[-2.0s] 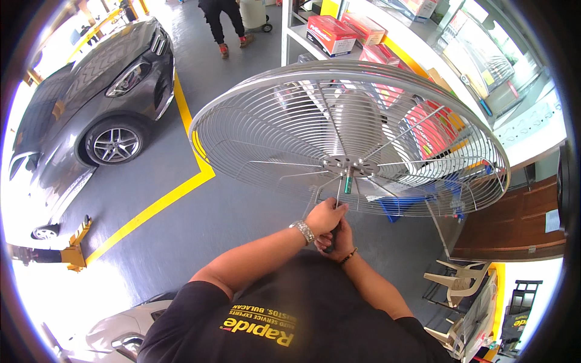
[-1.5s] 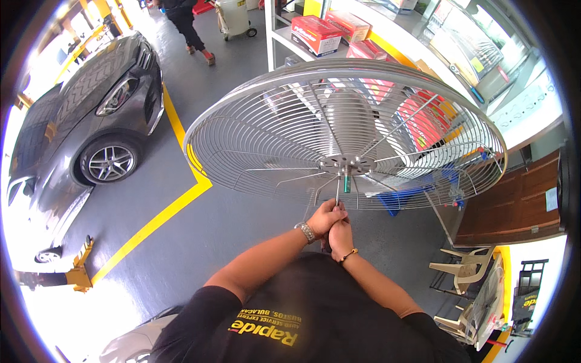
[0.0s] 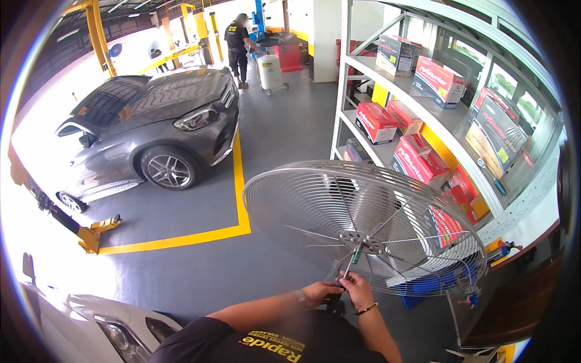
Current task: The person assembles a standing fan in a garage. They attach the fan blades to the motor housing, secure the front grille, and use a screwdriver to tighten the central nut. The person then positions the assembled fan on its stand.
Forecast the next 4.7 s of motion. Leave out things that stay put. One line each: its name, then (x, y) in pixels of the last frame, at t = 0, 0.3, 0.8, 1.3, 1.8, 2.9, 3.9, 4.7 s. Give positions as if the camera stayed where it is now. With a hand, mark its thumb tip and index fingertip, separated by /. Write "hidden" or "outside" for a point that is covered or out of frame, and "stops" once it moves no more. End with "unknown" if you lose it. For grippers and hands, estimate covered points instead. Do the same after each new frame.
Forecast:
left hand: (341, 291)/(344, 291) (339, 287)/(345, 286) (199, 248)/(197, 206) (136, 112)/(137, 90) (137, 120)/(139, 105) (315, 249)/(316, 246) (343, 260)/(342, 261) (343, 258)/(345, 260)

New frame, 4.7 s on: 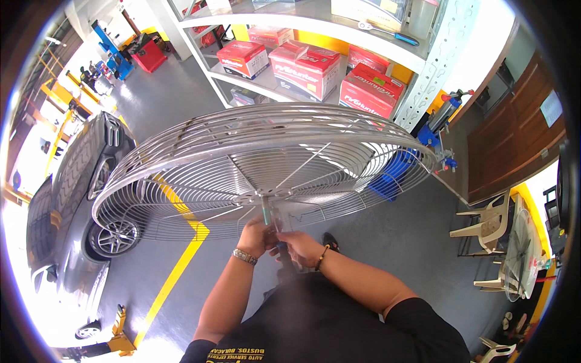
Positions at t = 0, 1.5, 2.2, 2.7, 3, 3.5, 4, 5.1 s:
black and blue screwdriver: (281, 243) (313, 246) (313, 240) (310, 241) (316, 234) (300, 225) (284, 216) (302, 207)
left hand: (270, 215)/(276, 215) (271, 206)/(277, 204) (272, 206)/(278, 207) (268, 205)/(276, 206) (265, 207)/(274, 206) (272, 206)/(281, 199) (277, 207)/(284, 200) (280, 207)/(268, 202)
right hand: (277, 233)/(271, 241) (308, 230)/(305, 241) (309, 229)/(304, 237) (304, 238)/(296, 237) (299, 235)/(299, 236) (269, 201)/(277, 197) (278, 212)/(281, 208) (289, 205)/(293, 201)

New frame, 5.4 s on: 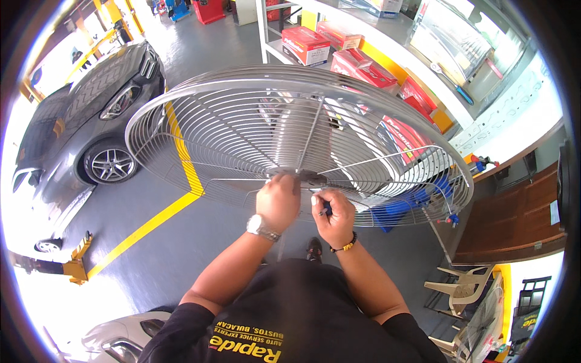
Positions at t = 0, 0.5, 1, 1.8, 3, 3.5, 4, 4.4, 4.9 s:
black and blue screwdriver: (326, 208) (321, 219) (335, 227) (326, 229) (328, 215) (317, 212) (318, 219) (302, 202) (318, 208)
left hand: (297, 184)/(291, 186) (281, 188)/(282, 195) (294, 184)/(289, 185) (282, 190)/(281, 190) (286, 202)/(290, 203) (283, 218)/(286, 219) (277, 209)/(277, 214) (279, 195)/(281, 200) (282, 199)/(284, 194)
right hand: (315, 199)/(319, 197) (309, 216)/(309, 214) (324, 224)/(321, 224) (316, 226)/(317, 223) (314, 212)/(314, 211) (307, 207)/(306, 214) (305, 214)/(306, 215) (294, 199)/(300, 189) (304, 207)/(307, 206)

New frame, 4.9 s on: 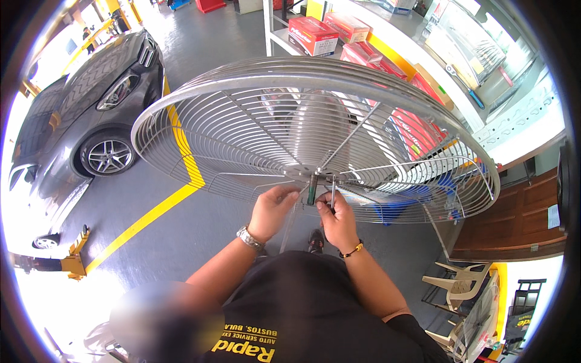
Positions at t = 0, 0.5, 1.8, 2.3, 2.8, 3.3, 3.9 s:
black and blue screwdriver: (332, 205) (321, 219) (331, 222) (324, 223) (321, 222) (335, 233) (351, 246)
left hand: (297, 196)/(298, 190) (300, 207)/(305, 202) (314, 281)/(318, 277) (310, 309)/(314, 305) (304, 320)/(309, 316) (302, 267)/(302, 264) (312, 227)/(313, 225)
right hand: (319, 204)/(321, 202) (310, 216)/(312, 213) (317, 207)/(319, 216) (309, 208)/(311, 218) (307, 211)/(307, 217) (320, 226)/(319, 230) (333, 244)/(333, 245)

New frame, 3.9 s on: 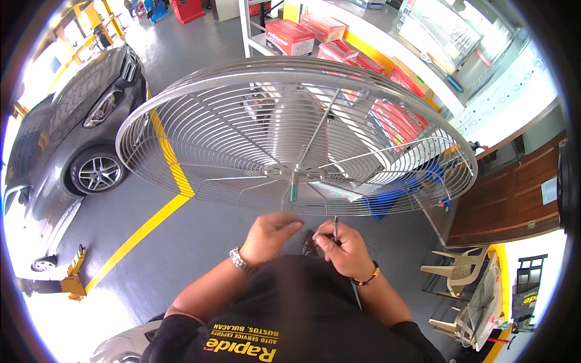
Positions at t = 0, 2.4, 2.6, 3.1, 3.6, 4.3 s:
black and blue screwdriver: (337, 240) outside outside outside outside outside
tangle of thin dark thread: (314, 236) hidden outside hidden hidden hidden
left hand: (297, 224)/(299, 222) outside outside outside outside outside
right hand: (318, 239)/(319, 240) outside outside unknown

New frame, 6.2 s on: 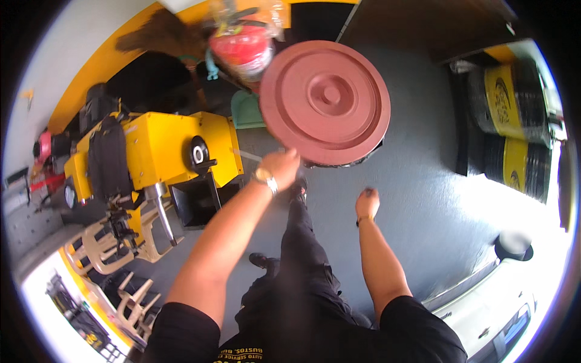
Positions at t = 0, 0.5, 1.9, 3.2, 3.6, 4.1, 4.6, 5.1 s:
black and blue screwdriver: (270, 162) (230, 329) outside outside outside outside outside hidden
round red trash bin lid: (326, 100) (242, 225) hidden hidden hidden hidden hidden hidden
left hand: (292, 179)/(295, 160) (236, 324)/(231, 319) outside outside outside outside stops
right hand: (362, 189)/(364, 188) (238, 299)/(238, 292) outside outside outside outside stops

